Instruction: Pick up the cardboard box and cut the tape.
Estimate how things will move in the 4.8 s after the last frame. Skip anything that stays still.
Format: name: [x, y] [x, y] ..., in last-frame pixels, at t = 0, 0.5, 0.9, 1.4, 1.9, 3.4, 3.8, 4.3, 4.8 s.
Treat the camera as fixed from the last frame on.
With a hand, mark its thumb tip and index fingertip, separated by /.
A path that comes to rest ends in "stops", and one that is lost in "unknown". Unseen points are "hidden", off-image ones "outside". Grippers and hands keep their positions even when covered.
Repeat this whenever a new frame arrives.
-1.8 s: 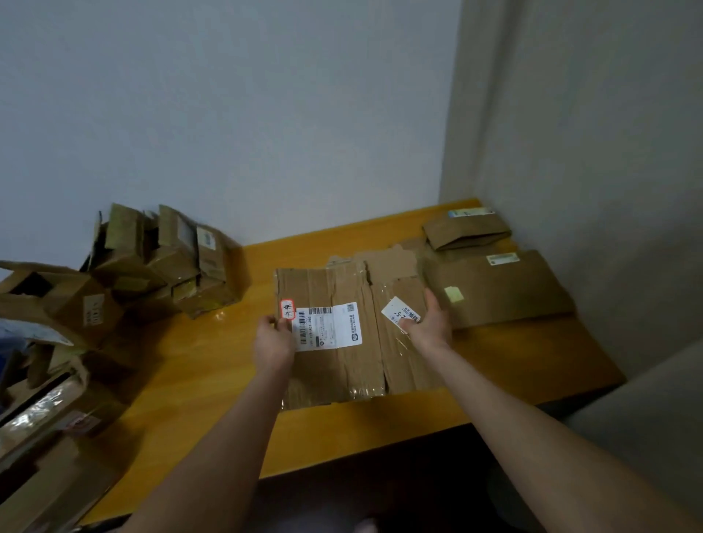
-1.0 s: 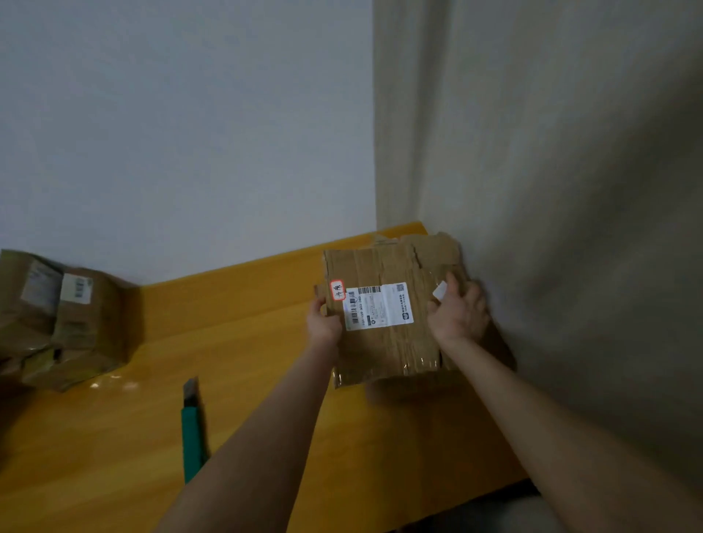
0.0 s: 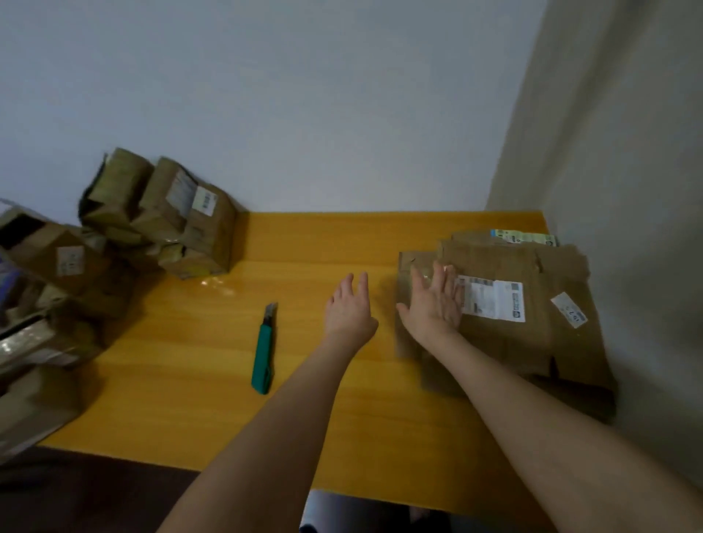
small cardboard box with white shipping label: [49, 253] [49, 253] [49, 253] [51, 238] [78, 245] [178, 307] [191, 321] [201, 323] [194, 322]
green utility knife: [265, 349] [265, 349] [265, 349] [265, 349] [265, 349] [265, 349] [265, 349] [265, 349] [252, 336]
left hand: [370, 314]/[359, 268] [181, 371]/[163, 324] [75, 370]/[60, 325] outside outside [102, 308]/[110, 279] [121, 337]/[145, 279] [136, 346]/[156, 288] [138, 348]/[153, 290]
right hand: [400, 299]/[417, 261] [199, 352]/[214, 310] [99, 350]/[114, 307] [26, 239]/[66, 211] [19, 214]/[90, 218] [123, 301]/[168, 294] [155, 315]/[188, 297] [198, 305]/[208, 313] [240, 356]/[260, 337]

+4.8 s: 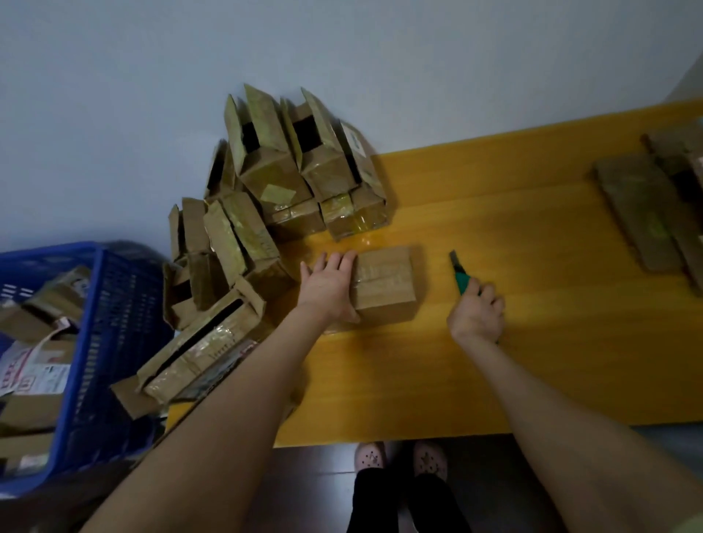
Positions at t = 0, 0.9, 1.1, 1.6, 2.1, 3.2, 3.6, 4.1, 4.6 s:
small cardboard box with white shipping label: [368, 286] [353, 298] [360, 300] [358, 299] [358, 299] [351, 296] [353, 299] [354, 303] [350, 306]
green utility knife: [465, 284] [418, 314] [434, 327] [445, 336] [445, 347] [400, 283] [381, 281] [392, 280] [354, 295]
left hand: [362, 317]/[353, 248] [360, 323]/[358, 252] [365, 325]/[364, 257] [367, 325]/[366, 257] [367, 325]/[366, 256] [353, 276]/[328, 263] [358, 282]/[307, 237] [353, 290]/[310, 248] [347, 286]/[307, 249]
right hand: [464, 307]/[477, 282] [412, 302]/[412, 295] [426, 311]/[433, 283] [433, 318]/[440, 287] [431, 327]/[439, 296] [392, 278]/[404, 269] [374, 274]/[381, 257] [383, 272]/[394, 256] [360, 305]/[364, 257]

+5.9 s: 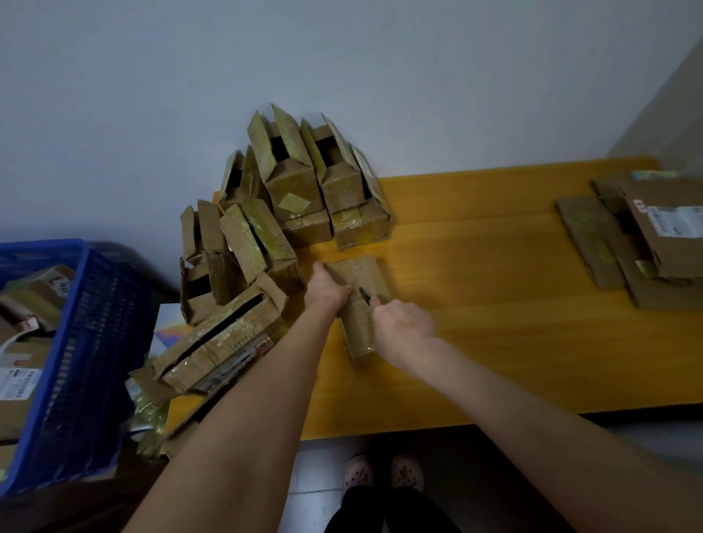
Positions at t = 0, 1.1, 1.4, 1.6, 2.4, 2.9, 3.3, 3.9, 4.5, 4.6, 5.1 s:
small cardboard box with white shipping label: [362, 306] [361, 289] [352, 284] [352, 284] [352, 284] [353, 284] [352, 284] [353, 298] [356, 304] stops
green utility knife: [369, 300] [418, 275] [412, 264] [432, 279] [443, 311] [449, 321] [442, 326] [425, 288] [422, 265] stops
left hand: [352, 286]/[324, 263] [341, 286]/[312, 272] [368, 303]/[362, 237] [378, 301]/[375, 243] [379, 303]/[379, 247] [380, 304]/[379, 248] [379, 299]/[370, 246] [382, 298]/[331, 251] [363, 295]/[325, 263] [363, 297]/[325, 262] [357, 295]/[338, 271]
right hand: [395, 328]/[378, 293] [410, 268]/[416, 269] [402, 258]/[404, 261] [421, 276]/[419, 278] [424, 311]/[430, 286] [429, 319]/[433, 294] [426, 322]/[429, 302] [415, 302]/[438, 277] [361, 292]/[371, 292] stops

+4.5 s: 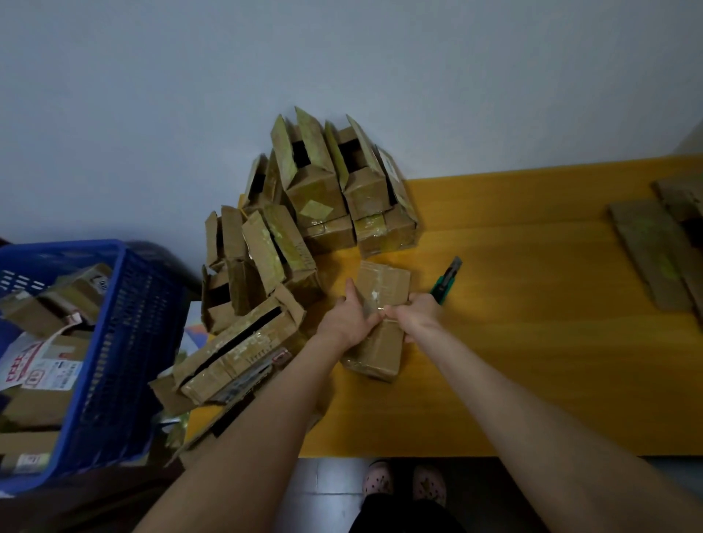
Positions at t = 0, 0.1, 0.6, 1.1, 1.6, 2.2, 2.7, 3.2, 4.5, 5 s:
small cardboard box with white shipping label: [377, 319] [376, 318] [377, 320] [375, 322] [379, 317] [396, 321] [385, 301] [391, 265] [406, 277] [405, 285]
left hand: [385, 311]/[346, 274] [385, 313]/[346, 273] [379, 310]/[359, 283] [361, 296]/[359, 299] [352, 283]/[353, 277] [359, 284]/[357, 281] [372, 249]/[376, 244] [370, 266]/[325, 232] [363, 261]/[346, 208] [346, 252]/[359, 254]
right hand: [383, 307]/[393, 306] [382, 306]/[393, 306] [387, 304]/[395, 310] [383, 305]/[395, 307] [401, 300]/[417, 291] [433, 308]/[443, 306] [435, 266]/[442, 265] [465, 246]/[465, 277] [430, 303]/[452, 250] [464, 263]/[449, 263]

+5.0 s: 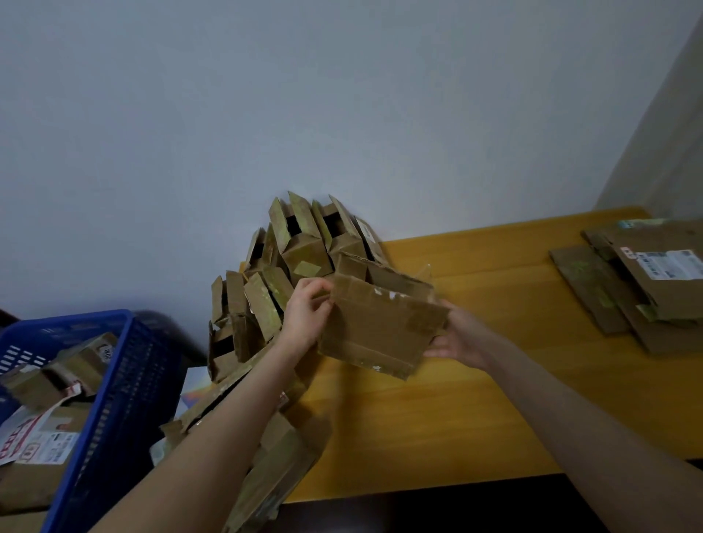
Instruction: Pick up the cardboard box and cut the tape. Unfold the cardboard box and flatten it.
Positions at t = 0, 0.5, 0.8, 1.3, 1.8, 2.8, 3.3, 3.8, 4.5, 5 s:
small cardboard box with white shipping label: [380, 319] [372, 308] [371, 310] [357, 312] [383, 318] [394, 324] [412, 403] [391, 381] [380, 382] [381, 383]
left hand: [331, 295]/[341, 295] [363, 316]/[338, 300] [351, 315]/[330, 300] [341, 321]/[307, 308] [329, 298]/[336, 300] [352, 324]/[328, 308] [369, 398]/[365, 399] [354, 377]/[333, 371] [379, 369]/[367, 345] [378, 370]/[365, 346]
right hand: [424, 297]/[415, 301] [413, 322]/[424, 274] [412, 321]/[419, 285] [400, 318]/[405, 279] [394, 312]/[427, 311] [428, 332]/[429, 326] [452, 400]/[464, 388] [422, 374]/[446, 364] [381, 361]/[389, 338] [381, 361]/[389, 337]

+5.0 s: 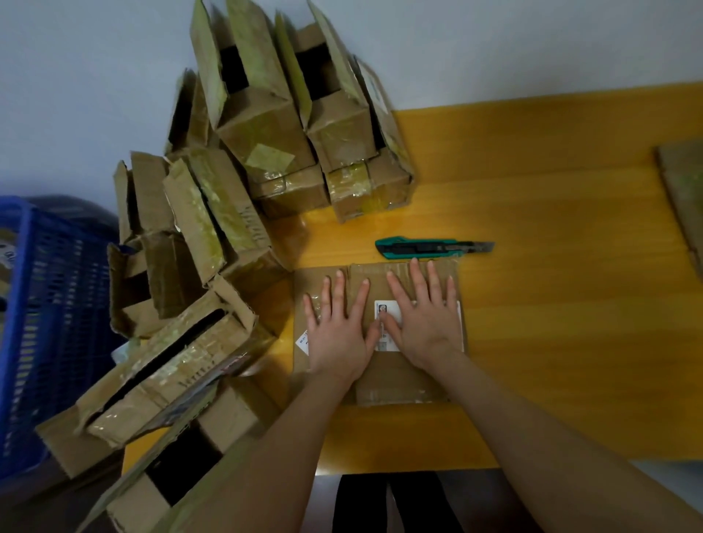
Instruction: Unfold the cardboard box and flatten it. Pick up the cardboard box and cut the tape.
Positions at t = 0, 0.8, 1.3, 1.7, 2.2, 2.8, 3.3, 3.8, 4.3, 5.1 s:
small cardboard box with white shipping label: [379, 333] [371, 347] [371, 354] [373, 368] [457, 381] outside outside outside outside outside
left hand: [376, 317]/[360, 280] [359, 350]/[340, 312] [358, 348]/[338, 311] [346, 353]/[315, 314] [365, 329]/[344, 319] [597, 307]/[562, 290] outside outside outside [659, 214]/[652, 126]
right hand: [382, 307]/[394, 268] [373, 353]/[383, 315] [374, 351]/[384, 318] [428, 362]/[477, 323] [525, 379]/[530, 355] outside outside outside outside outside

